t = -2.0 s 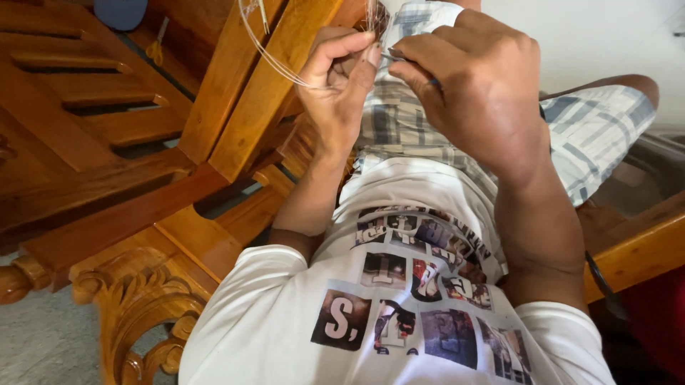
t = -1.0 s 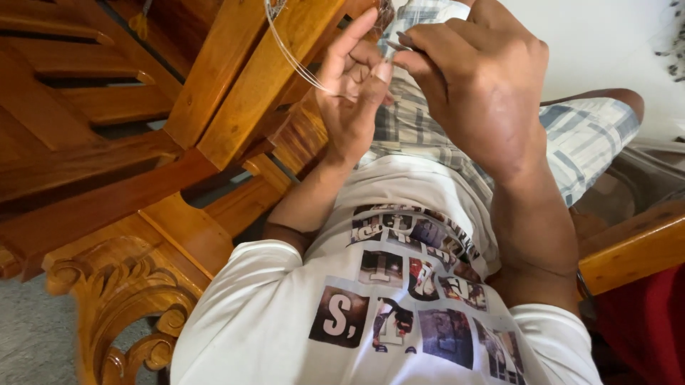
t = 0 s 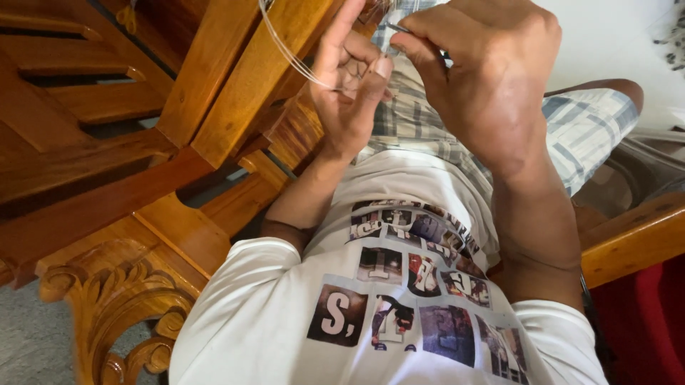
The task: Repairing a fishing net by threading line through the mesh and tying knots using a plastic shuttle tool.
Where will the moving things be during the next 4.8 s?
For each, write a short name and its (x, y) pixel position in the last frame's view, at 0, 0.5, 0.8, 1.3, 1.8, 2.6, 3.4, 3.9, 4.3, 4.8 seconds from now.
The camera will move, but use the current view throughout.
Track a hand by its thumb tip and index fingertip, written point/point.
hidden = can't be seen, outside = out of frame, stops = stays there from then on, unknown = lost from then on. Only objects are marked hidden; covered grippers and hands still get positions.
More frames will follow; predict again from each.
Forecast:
blue-handled scissors: (433, 49) (426, 29) (423, 34) (409, 28) (452, 39) (434, 50) (430, 37) (472, 54) (409, 102) (434, 96)
clear fishing net with white edge line: (334, 86) (335, 79) (336, 82) (338, 88) (332, 77) (326, 78) (329, 97) (335, 66) (344, 55) (367, 38)
left hand: (381, 65)/(354, 8) (397, 58)/(383, 2) (400, 63)/(386, 6) (401, 67)/(387, 14) (387, 56)/(377, 12) (384, 56)/(378, 30) (384, 66)/(377, 52) (363, 55)/(367, 40) (342, 46)/(333, 20) (371, 9)/(349, 7)
right hand: (380, 27)/(422, 51) (390, 5)/(432, 28) (392, 11)/(446, 50) (397, 11)/(446, 61) (397, 12)/(437, 45) (373, 42)/(409, 52) (393, 55)/(397, 56) (437, 12)/(425, 19) (405, 36)/(367, 32) (431, 43)/(427, 46)

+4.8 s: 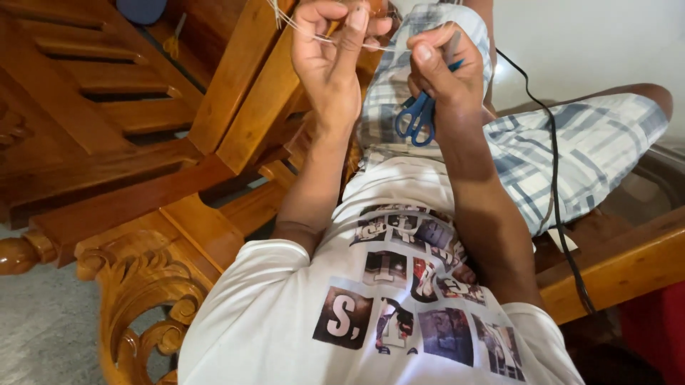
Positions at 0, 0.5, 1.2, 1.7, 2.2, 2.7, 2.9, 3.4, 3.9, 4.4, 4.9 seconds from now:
blue-handled scissors: (426, 96) (437, 104) (452, 112) (454, 116) (443, 97) (441, 101) (443, 109) (432, 82) (425, 75) (449, 85) (423, 38)
clear fishing net with white edge line: (359, 44) (368, 61) (381, 76) (392, 77) (389, 51) (373, 56) (379, 66) (396, 79) (394, 75) (364, 56) (354, 54)
left hand: (358, 17)/(341, 18) (363, 37)/(345, 26) (380, 58)/(381, 56) (381, 51)/(383, 54) (370, 31)/(379, 35) (363, 44)/(370, 41) (373, 55)/(378, 55) (395, 73)/(401, 71) (390, 65)/(393, 67) (377, 51)/(381, 50) (377, 47)/(384, 45)
right hand: (420, 47)/(418, 50) (426, 56)/(420, 65) (438, 72)/(428, 77) (441, 71)/(429, 78) (430, 45)/(423, 51) (430, 88)/(427, 74) (416, 90)/(422, 106) (424, 85)/(431, 92) (419, 80)/(429, 78) (431, 60)/(427, 53) (422, 29)/(427, 26)

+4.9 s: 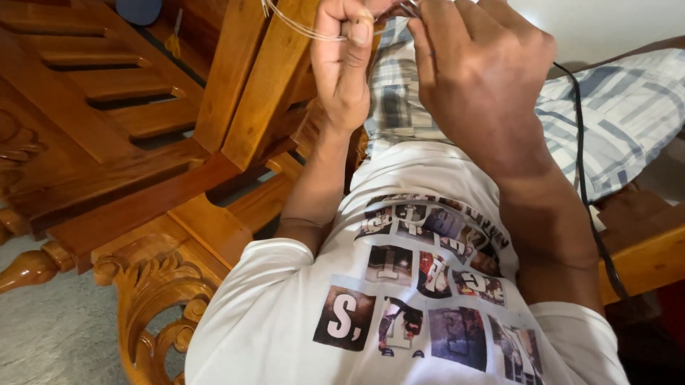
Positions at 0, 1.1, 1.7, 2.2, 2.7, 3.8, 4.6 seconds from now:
blue-handled scissors: (413, 11) (390, 12) hidden hidden (464, 65) (468, 82) (497, 80)
clear fishing net with white edge line: (338, 37) (343, 45) (341, 27) (326, 6) outside (313, 43) (341, 43)
left hand: (361, 27)/(372, 23) (371, 34)/(377, 35) (373, 16)/outside outside outside outside outside
right hand: (412, 1)/outside outside unknown

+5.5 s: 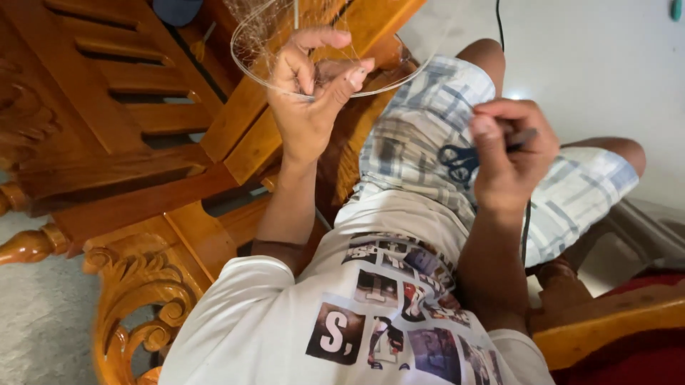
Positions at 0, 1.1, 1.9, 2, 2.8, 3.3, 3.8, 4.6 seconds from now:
blue-handled scissors: (482, 153) (377, 76) (375, 92) (372, 93) (380, 88) (332, 66) (325, 57) (378, 126)
clear fishing net with white edge line: (337, 80) (295, 71) (290, 88) (287, 88) (282, 88) (286, 87) (284, 84) (284, 102)
left hand: (357, 73)/(312, 87) (307, 74)/(277, 86) (323, 84)/(285, 89) (324, 86)/(285, 91) (328, 109)/(293, 112) (330, 111)/(295, 114) (326, 107)/(293, 108) (324, 103)/(293, 102)
right hand: (479, 114)/(478, 113) (345, 41)/(351, 51) (350, 53)/(356, 55) (352, 53)/(363, 57) (328, 77)/(343, 68) (318, 79)/(331, 67) (316, 69)/(334, 64) (347, 116)/(355, 106)

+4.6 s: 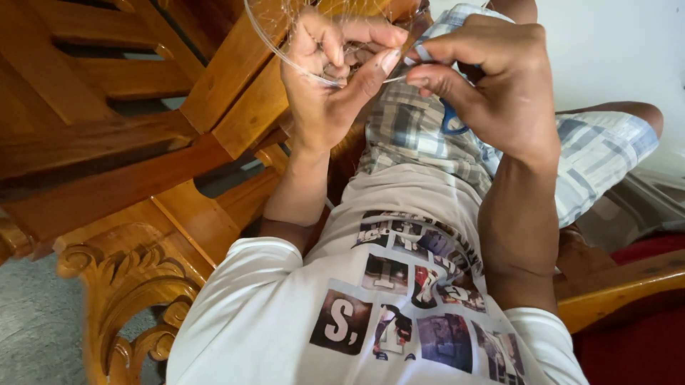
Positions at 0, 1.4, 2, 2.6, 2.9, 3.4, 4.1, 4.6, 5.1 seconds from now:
blue-handled scissors: (444, 91) (472, 109) (516, 35) outside outside outside outside outside outside
clear fishing net with white edge line: (326, 59) outside outside outside outside outside outside outside outside
left hand: (383, 60)/(341, 58) outside outside outside outside outside outside (319, 39)/(312, 17) outside
right hand: (405, 77)/(414, 65) (467, 57)/(443, 66) (383, 141)/(386, 128) (454, 58)/(438, 77) outside outside outside outside outside

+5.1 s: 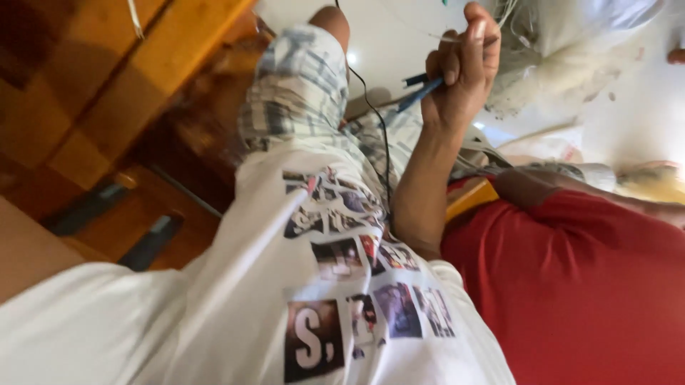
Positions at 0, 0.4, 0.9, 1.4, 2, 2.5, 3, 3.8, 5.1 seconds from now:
blue-handled scissors: (430, 86) (450, 113) (430, 149) (404, 139) (398, 134) (394, 130) (355, 134) (304, 115) (316, 104)
clear fishing net with white edge line: (444, 37) (472, 71) (405, 93) (322, 107) (288, 101) (292, 105) (243, 81) (200, 83) (197, 55)
left hand: (289, 115)/(276, 78) (302, 126)/(283, 80) outside (263, 59)/(281, 60) (188, 55)/(222, 47) (229, 37)/(264, 41) (232, 76)/(247, 72) (50, 71)/outside outside
right hand: (481, 27)/(470, 14) (494, 67)/(480, 55) (461, 106)/(450, 101) (423, 95)/(414, 95) (418, 92)/(409, 95) (412, 85)/(402, 86) (329, 80)/(317, 55) (270, 70)/(260, 67) (316, 37)/(319, 46)

